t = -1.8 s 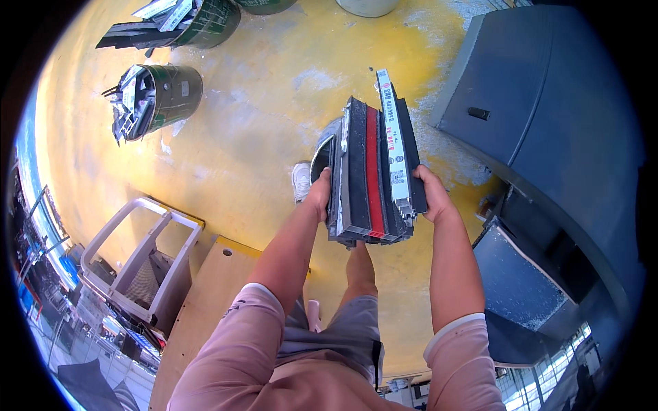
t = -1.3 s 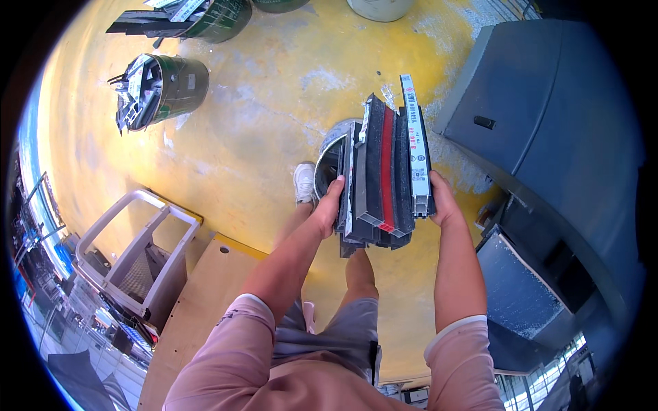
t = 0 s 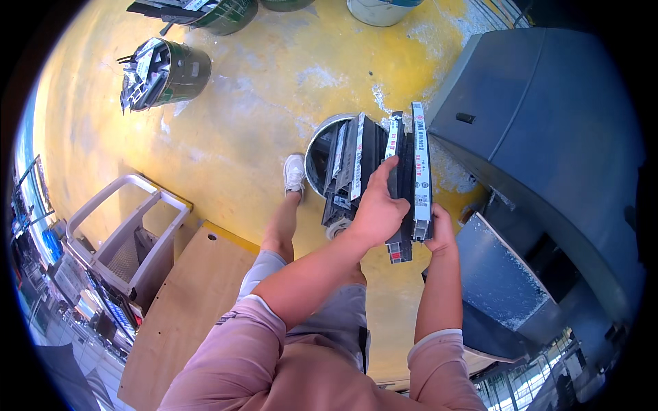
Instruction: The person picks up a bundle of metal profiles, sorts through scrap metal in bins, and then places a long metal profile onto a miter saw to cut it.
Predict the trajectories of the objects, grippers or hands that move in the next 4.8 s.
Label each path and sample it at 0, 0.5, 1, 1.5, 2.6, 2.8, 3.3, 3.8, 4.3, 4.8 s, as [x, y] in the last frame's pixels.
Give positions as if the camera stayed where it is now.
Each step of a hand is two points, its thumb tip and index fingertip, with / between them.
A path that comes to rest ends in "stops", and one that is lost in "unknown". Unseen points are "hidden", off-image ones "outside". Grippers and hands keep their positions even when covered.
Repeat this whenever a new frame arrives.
bundle of dark grey metal profiles: [352, 170] [352, 170] [352, 170] [352, 170] [349, 161] [350, 160] [351, 161] [346, 150] [353, 150] [353, 150]
grey profile with red stripe: [397, 185] [275, 200] [311, 195] [309, 202] [315, 181] [314, 181] [316, 183] [304, 181] stops
dark hollow profile with white label: [421, 172] [432, 220] [405, 227] [396, 213] [402, 206] [386, 196] [350, 208] [358, 198] stops
short flat dark profile: hidden hidden hidden hidden [418, 171] [418, 171] [418, 171] [418, 171] [418, 171] [403, 162]
left hand: [401, 204]/[391, 164] [248, 225]/[256, 176] [312, 181]/[319, 164] [301, 185]/[307, 175] [325, 147]/[317, 154] [325, 152]/[316, 153] [331, 142]/[323, 133] [317, 130]/[310, 126] [277, 139]/[279, 135] [254, 209]/[261, 201]
right hand: [427, 207]/[416, 201] [429, 232]/[411, 225] [394, 240]/[382, 239] [386, 229]/[386, 231] [386, 219]/[387, 225] [374, 209]/[377, 216] [340, 221]/[339, 218] [350, 205]/[351, 201] [364, 211]/[358, 208] [390, 183]/[396, 184]

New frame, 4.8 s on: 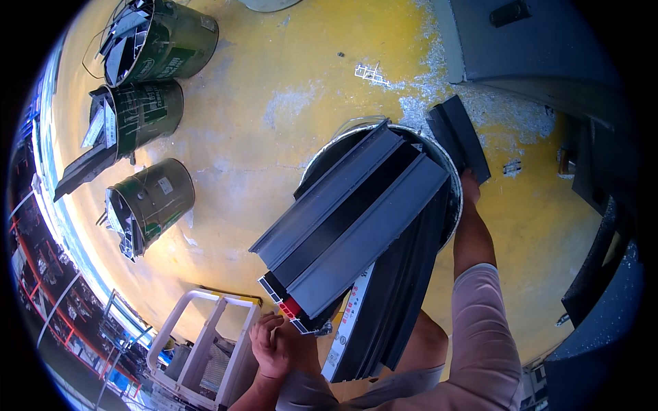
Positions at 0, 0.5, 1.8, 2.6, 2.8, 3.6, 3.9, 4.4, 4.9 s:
short flat dark profile: [459, 141] [478, 330] [458, 255] hidden hidden hidden hidden hidden hidden
left hand: [280, 330]/[282, 320] [300, 320]/[305, 312] [129, 235]/[136, 234] [135, 192]/[152, 188] [140, 165]/[164, 156] [104, 140]/[123, 132] [139, 111]/[155, 109] [121, 119]/[137, 113] [125, 109]/[139, 108]
right hand: [458, 177]/[466, 172] [464, 330]/[465, 330] [428, 293]/[470, 279] [268, 106]/[396, 58] [54, 208]/[68, 162] [149, 123]/[174, 121] [247, 28]/[265, 33] outside outside

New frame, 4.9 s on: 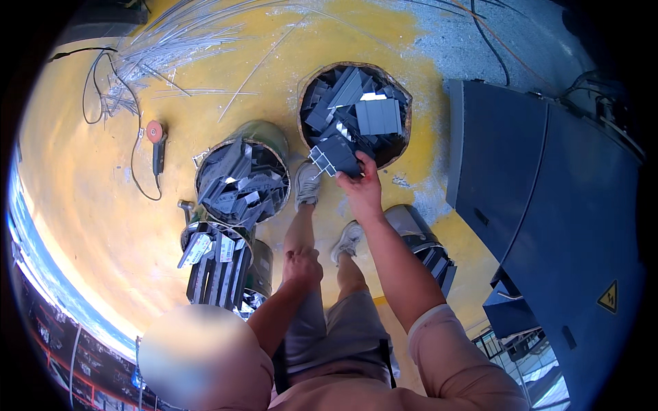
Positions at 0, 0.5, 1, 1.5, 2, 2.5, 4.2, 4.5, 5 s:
short grey multi-chamber profile offcut: [335, 156] [349, 135] [349, 135] [353, 141] [346, 130] [346, 130] [346, 130] hidden hidden
left hand: [315, 264]/[316, 257] [312, 263]/[315, 257] [313, 267]/[316, 261] [318, 265]/[319, 261] [318, 266]/[320, 260] [317, 267]/[320, 261] [267, 250]/[262, 240] [312, 246]/[304, 233] [420, 385]/[417, 382]
right hand: [338, 173]/[356, 153] [375, 163]/[380, 159] [382, 149]/[382, 152] [381, 148]/[385, 144] [391, 149]/[388, 142] [406, 141]/[402, 137] unknown

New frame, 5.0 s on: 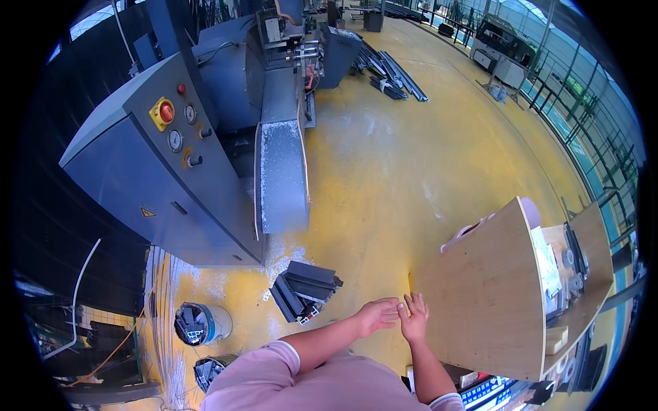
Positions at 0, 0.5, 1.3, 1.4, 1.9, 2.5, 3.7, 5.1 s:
left hand: [388, 301]/[395, 301] [382, 192]/[384, 191] [346, 181]/[346, 186] [352, 155]/[351, 159] [359, 93]/[359, 96] [358, 78]/[355, 81] [362, 42]/[362, 45] [340, 50]/[339, 52]
right hand: [406, 306]/[409, 298] [402, 188]/[389, 192] [455, 139]/[454, 140] [450, 141]/[449, 143] [436, 127]/[435, 130] [412, 64]/[412, 67] [389, 44]/[388, 46] [388, 54]/[388, 56]

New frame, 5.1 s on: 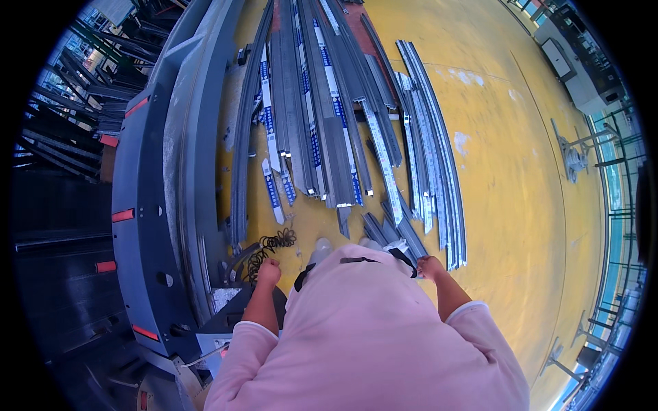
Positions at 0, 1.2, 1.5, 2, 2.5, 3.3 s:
left hand: [276, 266]/[275, 262] [290, 257]/[289, 262] [299, 252]/[290, 263] [307, 253]/[302, 249] [315, 260]/[305, 267] [319, 259]/[310, 261]
right hand: [418, 263]/[415, 264] [408, 264]/[406, 265] [403, 275]/[401, 273] [406, 267]/[406, 269] [413, 266]/[414, 265] [409, 268]/[408, 265]

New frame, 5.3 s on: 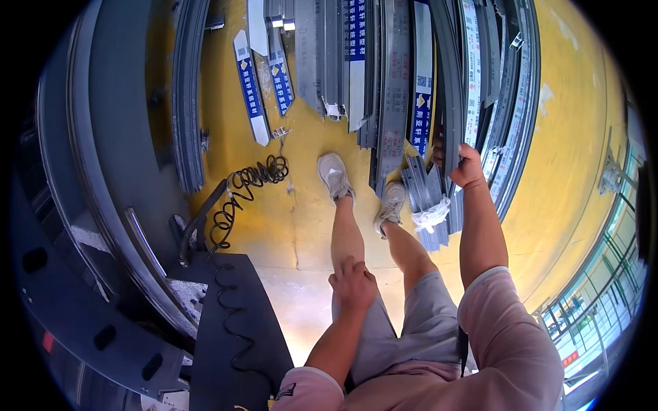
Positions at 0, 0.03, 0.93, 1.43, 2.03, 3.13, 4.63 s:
long wide grey ribbed profile: [450, 77] [452, 77] [413, 63] [402, 66] stops
left hand: [364, 273]/[363, 268] [364, 273]/[363, 268] [367, 272]/[366, 267] [366, 270]/[363, 263] [363, 266]/[359, 257] [355, 364]/[360, 361] [411, 382]/[409, 377]
right hand: [457, 147]/[438, 128] [463, 146]/[437, 126] [408, 138]/[432, 125] [356, 133]/[355, 130] [413, 211]/[413, 199] [472, 311]/[471, 306] [482, 332]/[480, 328]

